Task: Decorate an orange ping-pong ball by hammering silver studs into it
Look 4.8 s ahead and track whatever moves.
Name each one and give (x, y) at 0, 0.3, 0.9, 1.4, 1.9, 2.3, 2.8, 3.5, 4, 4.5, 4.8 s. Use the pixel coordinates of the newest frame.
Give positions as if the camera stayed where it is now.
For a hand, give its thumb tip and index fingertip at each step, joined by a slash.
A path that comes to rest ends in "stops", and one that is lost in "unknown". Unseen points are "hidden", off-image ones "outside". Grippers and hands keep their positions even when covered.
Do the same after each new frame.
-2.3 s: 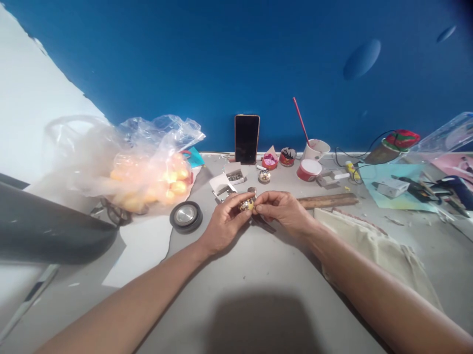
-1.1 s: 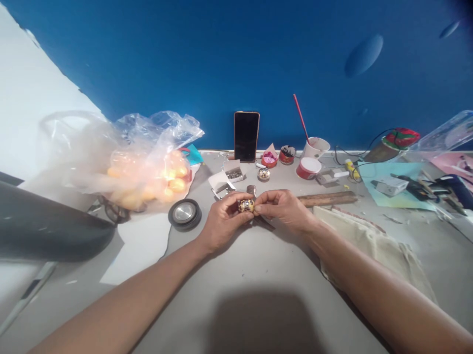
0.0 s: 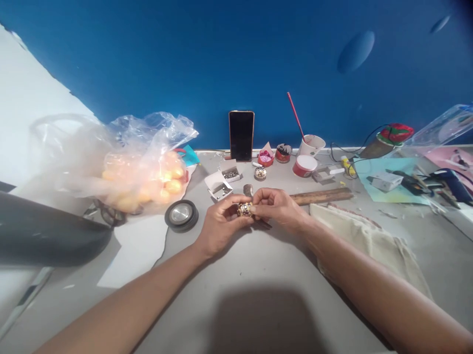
orange ping-pong ball with silver studs: (245, 209) (245, 208) (234, 206) (231, 204) (232, 209) (230, 208) (231, 209) (234, 204) stops
left hand: (257, 220)/(250, 203) (256, 215)/(254, 199) (236, 197)/(242, 196) (232, 200)/(238, 194) (237, 201)/(239, 201) (234, 195)/(238, 200) (239, 199)/(235, 206) (244, 211)/(244, 197) (246, 213)/(246, 202) stops
right hand: (248, 211)/(256, 209) (248, 209)/(255, 208) (260, 198)/(259, 198) (264, 210)/(258, 203) (262, 208)/(260, 204) (261, 207)/(260, 204) (259, 203)/(260, 201) (258, 197)/(264, 191) (252, 199)/(259, 193) (253, 197)/(255, 191) (252, 198)/(255, 192)

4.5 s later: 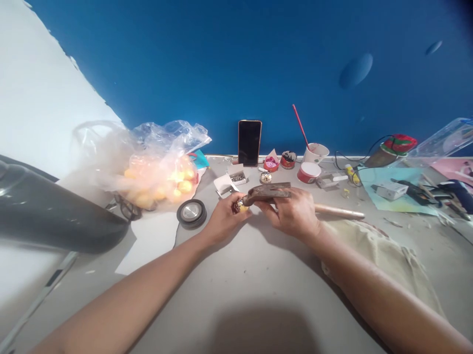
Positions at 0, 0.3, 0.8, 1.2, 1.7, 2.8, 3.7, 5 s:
orange ping-pong ball with silver studs: (242, 206) (241, 206) (240, 205) (233, 201) (241, 219) (246, 223) (241, 204) (246, 204)
claw hammer with wooden handle: (303, 205) (303, 203) (302, 203) (318, 201) (307, 206) (303, 205) stops
left hand: (252, 212)/(252, 203) (252, 212)/(252, 204) (252, 212)/(252, 205) (245, 202)/(240, 197) (256, 218)/(249, 225) (259, 225)/(258, 229) (255, 211)/(251, 198) (255, 209)/(255, 195)
right hand: (259, 198)/(261, 193) (258, 199)/(261, 194) (257, 202)/(259, 197) (267, 197)/(267, 197) (265, 208)/(262, 203) (226, 192)/(223, 189) (258, 195)/(264, 201) (252, 206)/(254, 207)

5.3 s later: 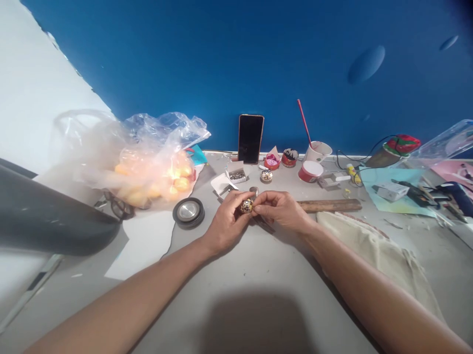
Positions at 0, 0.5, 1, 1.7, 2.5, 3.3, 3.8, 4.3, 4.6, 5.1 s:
right hand: (252, 209)/(254, 209) (252, 210)/(254, 211) (253, 210)/(254, 212) (250, 208)/(253, 210) (255, 205)/(252, 201) (254, 211)/(246, 199) (255, 212)/(247, 200) (257, 212)/(245, 201) (253, 204)/(252, 201) (256, 200)/(255, 202)

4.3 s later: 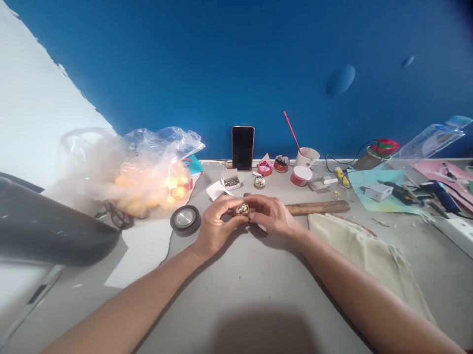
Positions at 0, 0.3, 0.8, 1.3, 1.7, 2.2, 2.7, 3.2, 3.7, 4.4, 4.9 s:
orange ping-pong ball with silver studs: (242, 209) (244, 212) (246, 210) (234, 204) (236, 206) (234, 213) (235, 214) (233, 216) (236, 216) stops
claw hammer with wooden handle: (296, 208) (296, 208) (296, 208) (298, 209) (297, 208) (298, 205) (296, 201) (294, 205) (301, 202) (299, 205) (304, 203)
left hand: (248, 217)/(245, 205) (249, 218)/(246, 205) (248, 219)/(252, 203) (238, 204)/(236, 198) (237, 204)/(239, 200) (239, 220)/(236, 206) (245, 222)/(242, 209) (245, 222)/(241, 212) (244, 221)/(239, 213) (248, 222)/(244, 213) (248, 223)/(243, 212)
right hand: (250, 216)/(238, 207) (245, 209)/(245, 206) (248, 205)/(248, 207) (264, 212)/(253, 205) (259, 217)/(257, 210) (264, 209)/(256, 197) (256, 207)/(251, 203) (251, 209)/(248, 204) (259, 199)/(254, 195) (254, 206)/(251, 201) (255, 205)/(253, 198)

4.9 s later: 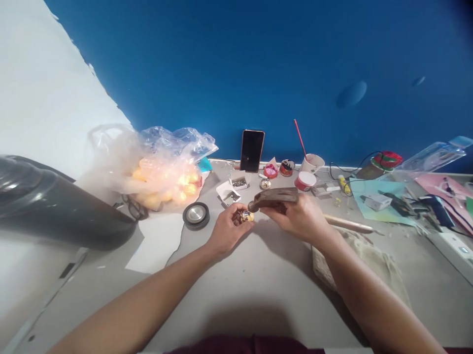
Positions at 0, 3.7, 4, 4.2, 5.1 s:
orange ping-pong ball with silver studs: (246, 216) (246, 217) (241, 215) (239, 213) (251, 231)
claw hammer with wooden handle: (308, 209) hidden (317, 210) (309, 207) (299, 218)
left hand: (254, 223)/(250, 212) (252, 225)/(248, 215) (248, 218)/(245, 210) (246, 214)/(243, 209) (258, 237)/(258, 228)

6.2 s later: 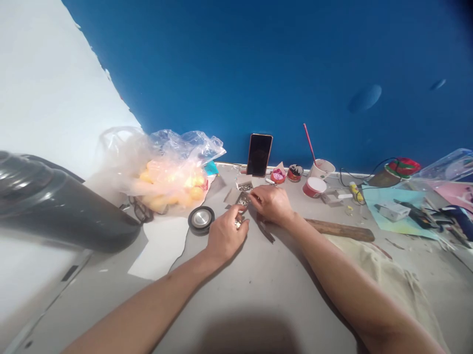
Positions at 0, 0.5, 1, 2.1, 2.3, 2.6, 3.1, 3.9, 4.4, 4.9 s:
orange ping-pong ball with silver studs: (239, 224) (242, 225) (243, 226) (243, 226) (241, 226) hidden hidden (250, 217) stops
left hand: (245, 222)/(246, 213) (244, 224)/(247, 221) (245, 225)/(247, 227) (246, 225)/(248, 227) (246, 225)/(249, 227) (249, 214)/(249, 215) (255, 215)/(251, 232) (254, 217)/(255, 206) (251, 212)/(257, 205) (257, 219)/(255, 205)
right hand: (251, 194)/(254, 201) (248, 196)/(245, 196) (240, 205)/(239, 207) (240, 196)/(239, 197) (241, 193)/(241, 198) (249, 201)/(251, 210) (257, 216)/(251, 220) (261, 203)/(262, 204) (265, 202)/(264, 202) (264, 206)/(263, 208)

